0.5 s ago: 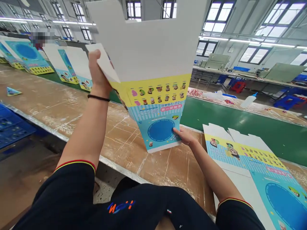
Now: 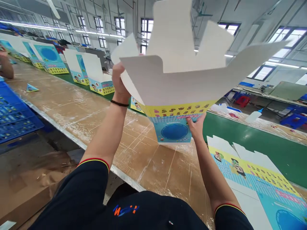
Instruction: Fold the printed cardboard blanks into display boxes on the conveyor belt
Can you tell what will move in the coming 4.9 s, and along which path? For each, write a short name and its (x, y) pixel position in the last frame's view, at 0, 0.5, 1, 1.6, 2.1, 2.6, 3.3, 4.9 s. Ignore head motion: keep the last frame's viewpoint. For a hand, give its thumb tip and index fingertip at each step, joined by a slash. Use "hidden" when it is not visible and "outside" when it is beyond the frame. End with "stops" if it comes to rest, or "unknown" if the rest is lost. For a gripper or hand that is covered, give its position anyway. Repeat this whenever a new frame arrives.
blue and yellow printed cardboard box: (175, 96) (164, 123) (165, 131) (169, 133) (166, 132) (164, 132) (159, 136) (167, 128)
left hand: (124, 55)/(140, 56) (140, 108)/(148, 96) (142, 115)/(148, 108) (144, 114)/(146, 106) (139, 108)/(153, 105) (153, 115)/(152, 114) (148, 115)/(150, 113) (144, 112)/(138, 95)
right hand: (189, 116)/(201, 106) (185, 146)/(177, 129) (195, 113)/(196, 99) (195, 129)/(194, 112) (170, 127)/(168, 127) (196, 108)/(191, 105) (169, 116)/(166, 114) unknown

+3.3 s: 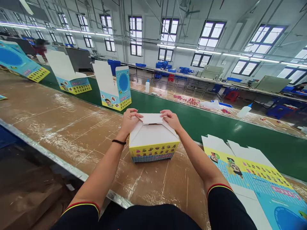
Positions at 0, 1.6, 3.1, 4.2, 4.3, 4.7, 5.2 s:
blue and yellow printed cardboard box: (153, 138) (162, 129) (169, 112) (150, 105) stops
blue and yellow printed cardboard box: (252, 182) (252, 182) (252, 182) (296, 219) (254, 206) (253, 208) (253, 208)
left hand: (138, 119)/(140, 116) (131, 117)/(122, 98) (147, 142)/(148, 136) (204, 174)/(201, 165) (200, 168)/(197, 165) (191, 162)/(190, 155) (190, 165)/(190, 155)

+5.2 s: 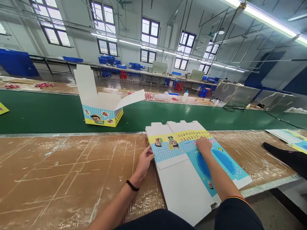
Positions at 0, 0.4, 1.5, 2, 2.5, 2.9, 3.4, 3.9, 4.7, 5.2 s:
blue and yellow printed cardboard box: (193, 163) (191, 163) (100, 122) (77, 137) (89, 136) (87, 160) (96, 154) (99, 153) (100, 158) (82, 163)
left hand: (155, 154)/(154, 146) (164, 158)/(160, 158) outside outside (42, 119)/(71, 101) (20, 148)/(75, 113) (89, 136)/(78, 125) (83, 136)/(76, 120) (97, 149)/(92, 126) (63, 143)/(55, 136)
right hand: (200, 139)/(201, 140) (201, 139)/(202, 139) (149, 128)/(145, 117) unknown

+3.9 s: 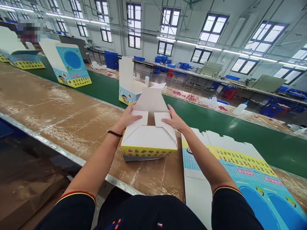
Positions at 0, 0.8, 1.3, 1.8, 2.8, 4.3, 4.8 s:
blue and yellow printed cardboard box: (150, 133) (149, 137) (139, 135) (152, 116) (163, 103) hidden hidden
blue and yellow printed cardboard box: (225, 176) (225, 176) (225, 176) (225, 176) (225, 176) (217, 152) (169, 112)
left hand: (141, 117)/(139, 104) (146, 129)/(146, 111) (132, 117)/(128, 111) (123, 119)/(120, 117) (141, 138)/(142, 139) (179, 137)/(174, 133) unknown
right hand: (161, 118)/(166, 105) (156, 125)/(156, 112) unknown

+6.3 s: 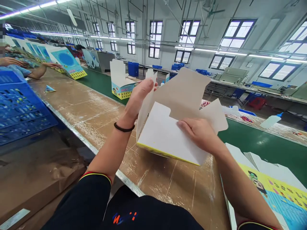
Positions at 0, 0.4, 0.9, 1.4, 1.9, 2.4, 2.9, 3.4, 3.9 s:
blue and yellow printed cardboard box: (175, 125) (168, 138) (167, 137) (165, 137) (164, 141) (166, 141) (166, 142) (166, 141) (162, 144)
left hand: (154, 80)/(160, 83) (143, 107)/(159, 106) (159, 121)/(155, 114) (157, 119)/(156, 111) (159, 128)/(160, 117) (163, 125)/(162, 116) (165, 126)/(163, 115) (166, 125)/(164, 116) (151, 116)/(150, 109)
right hand: (175, 122)/(180, 132) (163, 132)/(167, 139) (179, 120)/(177, 117) unknown

